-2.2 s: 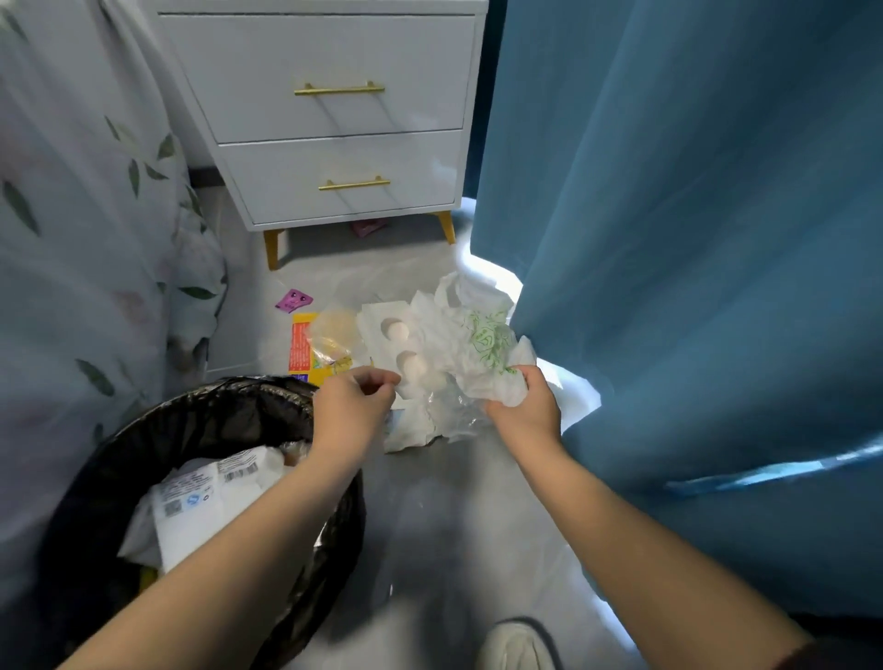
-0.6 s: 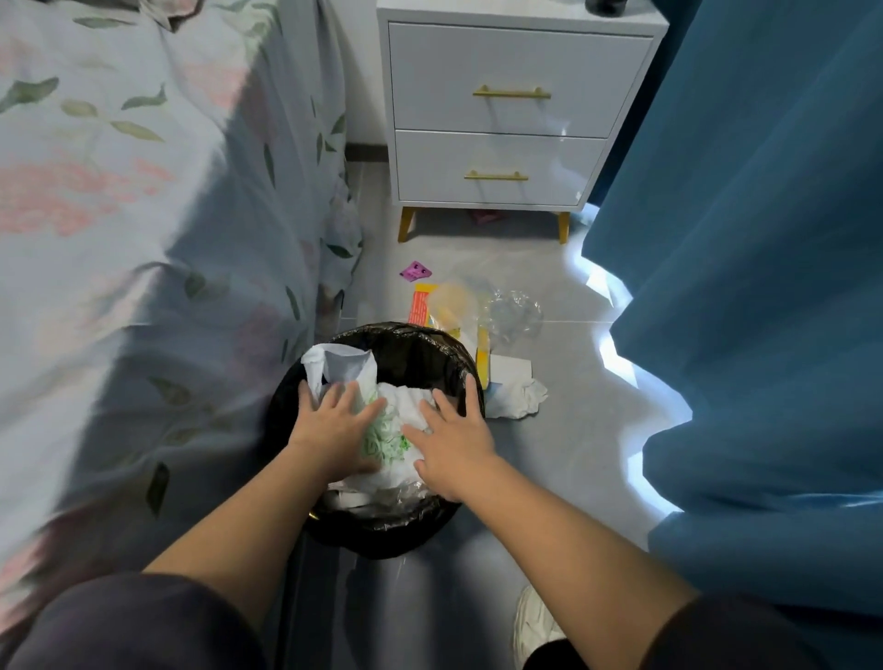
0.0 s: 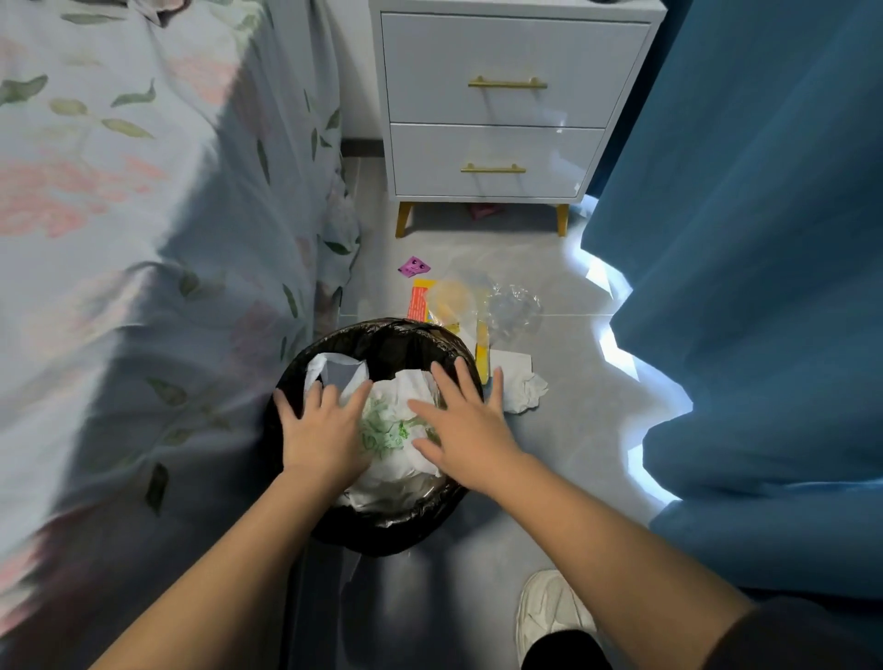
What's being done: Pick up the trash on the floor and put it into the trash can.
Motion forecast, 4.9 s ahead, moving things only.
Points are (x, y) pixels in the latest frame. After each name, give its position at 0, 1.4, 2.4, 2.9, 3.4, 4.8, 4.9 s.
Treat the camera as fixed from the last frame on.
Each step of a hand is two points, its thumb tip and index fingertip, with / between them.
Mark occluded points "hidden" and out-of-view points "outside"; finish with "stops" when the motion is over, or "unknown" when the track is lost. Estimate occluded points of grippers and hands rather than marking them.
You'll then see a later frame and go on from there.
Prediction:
white plastic bag with green print, bunched with packaging: (382, 431) (701, 461) (701, 461) (701, 461) (701, 461) hidden hidden
black trash can with black liner: (375, 435) (610, 448) (663, 452) (678, 463) stops
left hand: (370, 440)/(366, 370) (543, 428)/(537, 404) (593, 462)/(566, 387) (544, 492)/(536, 408) (478, 373)/(469, 339) (413, 273)/(413, 263) (411, 266)/(412, 256)
right hand: (415, 434)/(409, 394) (710, 464)/(734, 452) (786, 472)/(828, 426) (645, 477)/(656, 414) (503, 365)/(509, 341) (498, 318)/(498, 289) (494, 317)/(495, 293)

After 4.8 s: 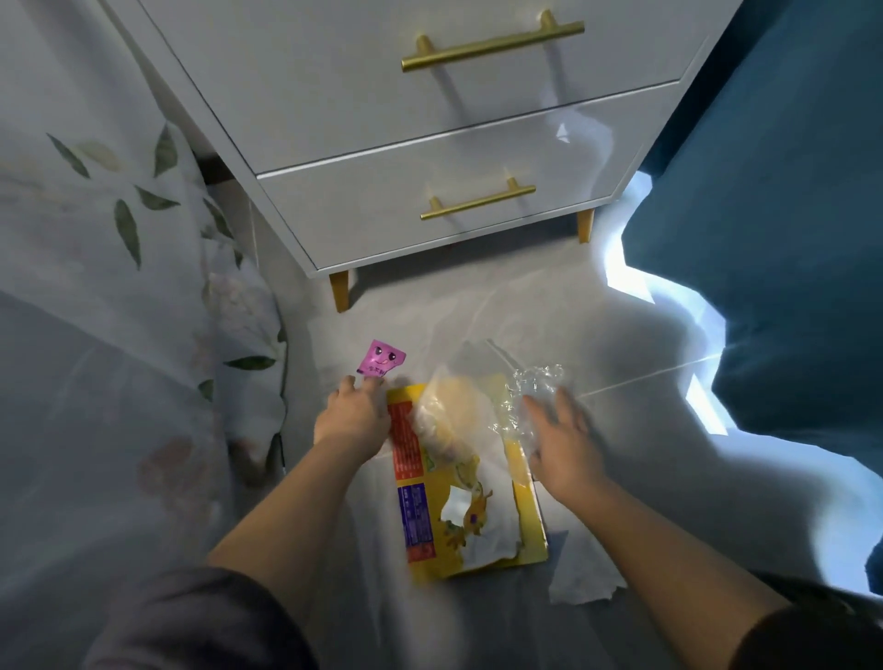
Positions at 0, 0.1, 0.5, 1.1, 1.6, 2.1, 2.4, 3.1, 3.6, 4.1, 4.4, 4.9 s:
small pink wrapper: (381, 359) (381, 359) (384, 357) (389, 356) (424, 352) (459, 402) (446, 404) (454, 420) (458, 426) (628, 459) outside outside
crumpled clear plastic wrapper: (535, 397) (535, 397) (542, 397) (542, 397) (539, 397) (547, 400) (540, 400) (537, 400) (542, 426) (710, 449) outside outside
flat translucent plastic bag: (461, 403) (461, 403) (461, 403) (461, 403) (461, 403) (461, 403) (463, 405) (465, 415) (470, 405) (602, 512) outside outside
left hand: (383, 403)/(378, 374) (377, 386)/(372, 359) (377, 375)/(368, 361) (390, 356)/(367, 345) (420, 352)/(413, 356) (457, 403)/(450, 406) (445, 400)/(441, 405) (452, 416)/(452, 420) (454, 422)/(454, 426) (629, 461)/(633, 472) outside outside
right hand: (537, 443)/(523, 390) (526, 436)/(518, 389) (513, 432)/(521, 398) (520, 433)/(521, 410) (523, 429)/(521, 408) (551, 432)/(548, 415) (528, 428)/(543, 386) (530, 424)/(501, 368) (568, 408)/(557, 398) (748, 417)/(747, 426) outside outside

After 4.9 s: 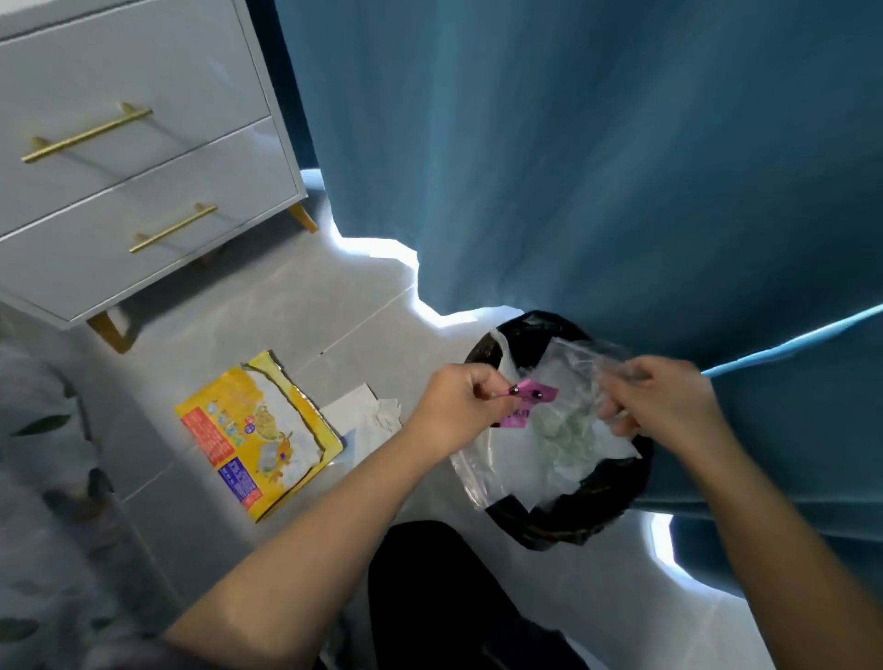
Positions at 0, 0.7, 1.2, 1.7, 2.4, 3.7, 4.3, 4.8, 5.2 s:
crumpled clear plastic wrapper: (586, 380) (579, 383) (583, 386) (568, 389) (565, 397) (594, 387) stops
flat translucent plastic bag: (494, 453) (516, 417) (522, 436) (517, 428) (509, 413) (514, 397) stops
left hand: (518, 402)/(513, 403) (502, 403)/(505, 378) (522, 411)/(545, 357) (530, 439)/(527, 378) (510, 452)/(523, 389) (287, 422)/(265, 380) (268, 454)/(215, 470) (258, 459)/(218, 474) (215, 471)/(210, 478)
right hand: (598, 373)/(606, 393) (562, 415)/(577, 377) (524, 433)/(549, 369) (526, 437)/(544, 378) (527, 465)/(537, 391) (341, 402)/(335, 354) (371, 440)/(340, 381) (373, 437)/(339, 384) (376, 437)/(356, 392)

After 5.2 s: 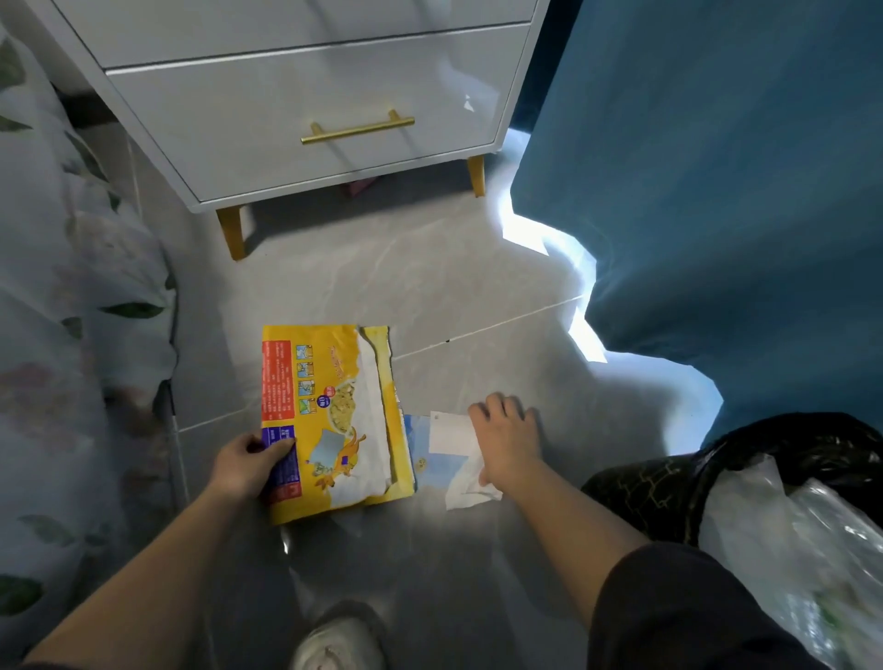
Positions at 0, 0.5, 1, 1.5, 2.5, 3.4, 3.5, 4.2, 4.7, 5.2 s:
torn yellow package: (335, 420) (315, 434) (315, 433) (315, 435) (333, 442) (882, 362) outside outside outside outside
crumpled white tissue and paper slip: (466, 459) (468, 437) (519, 416) (516, 396) (439, 458) hidden hidden outside outside outside
light blue pouch: (432, 453) (432, 453) (432, 453) (432, 453) (435, 436) outside outside outside (878, 594) outside
left hand: (293, 442)/(282, 447) (269, 452)/(258, 456) (269, 451)/(260, 453) (268, 451)/(261, 454) (286, 457)/(280, 458) (690, 345)/(695, 332) (801, 409)/(784, 393) (785, 546)/(743, 546) (754, 550)/(778, 501) (730, 531)/(740, 514)
right hand: (484, 473)/(477, 406) (491, 437)/(491, 402) (533, 422)/(543, 413) (549, 401)/(556, 400) (463, 455)/(485, 425) outside outside outside/(866, 594) (808, 577)/(844, 575) (836, 554)/outside

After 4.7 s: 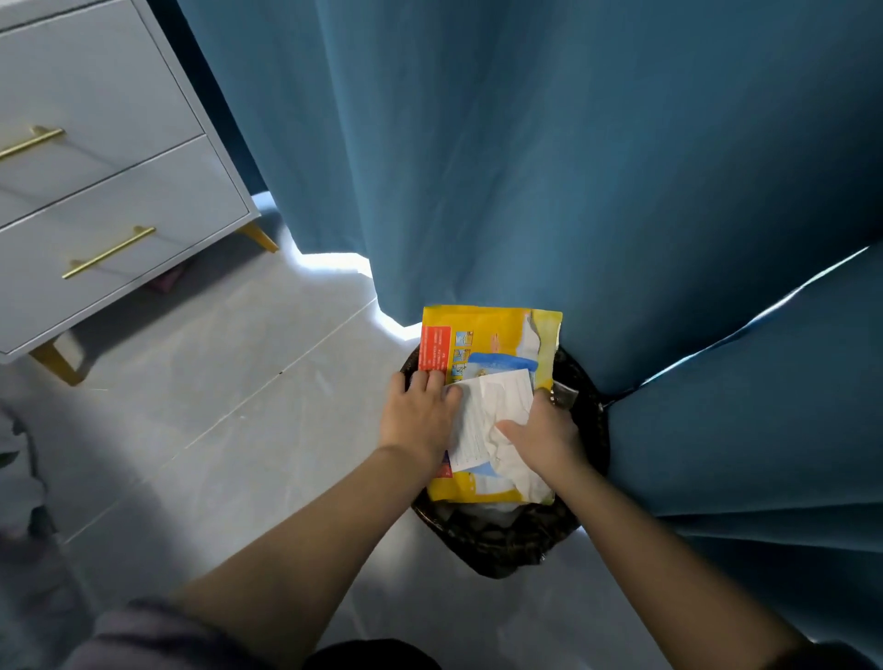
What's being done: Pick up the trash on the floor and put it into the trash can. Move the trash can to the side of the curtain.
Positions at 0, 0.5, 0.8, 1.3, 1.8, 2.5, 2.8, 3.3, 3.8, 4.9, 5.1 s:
black trash can with black liner: (504, 463) (504, 463) (504, 463) (457, 433) (390, 346) hidden hidden hidden hidden hidden hidden
crumpled white tissue and paper slip: (497, 427) (497, 437) (498, 437) outside stops
light blue pouch: (499, 407) (495, 409) outside stops
left hand: (447, 417)/(452, 380) (425, 412)/(423, 399) (404, 392)/(381, 367) (355, 396)/(361, 406) (42, 171)/(1, 183) unknown
right hand: (500, 418)/(531, 407) (501, 396)/(544, 384) (505, 387)/(543, 371) (548, 418)/(561, 384) (735, 299)/(720, 256) unknown

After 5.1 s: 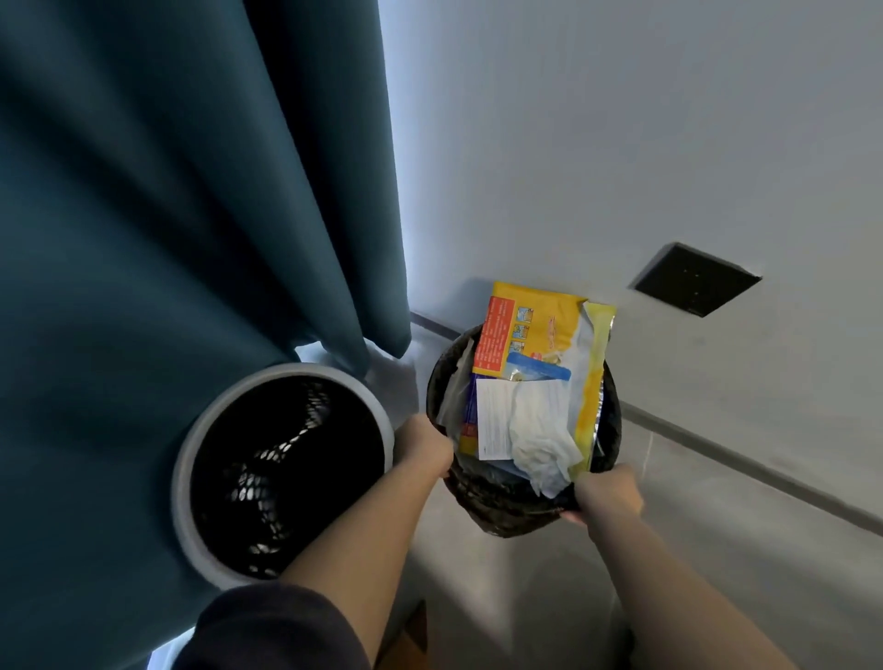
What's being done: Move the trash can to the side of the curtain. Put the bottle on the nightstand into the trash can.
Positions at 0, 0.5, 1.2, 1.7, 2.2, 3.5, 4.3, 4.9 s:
white mesh wastebasket: (284, 475) (284, 475) (287, 475) (233, 589) outside hidden hidden hidden
left hand: (438, 441)/(440, 435) (438, 441)/(438, 435) (249, 540)/(204, 538) outside outside unknown
right hand: (571, 481)/(591, 478) (566, 491)/(578, 484) (377, 489)/(405, 478) (351, 580)/(363, 551) (301, 660)/(317, 648) unknown

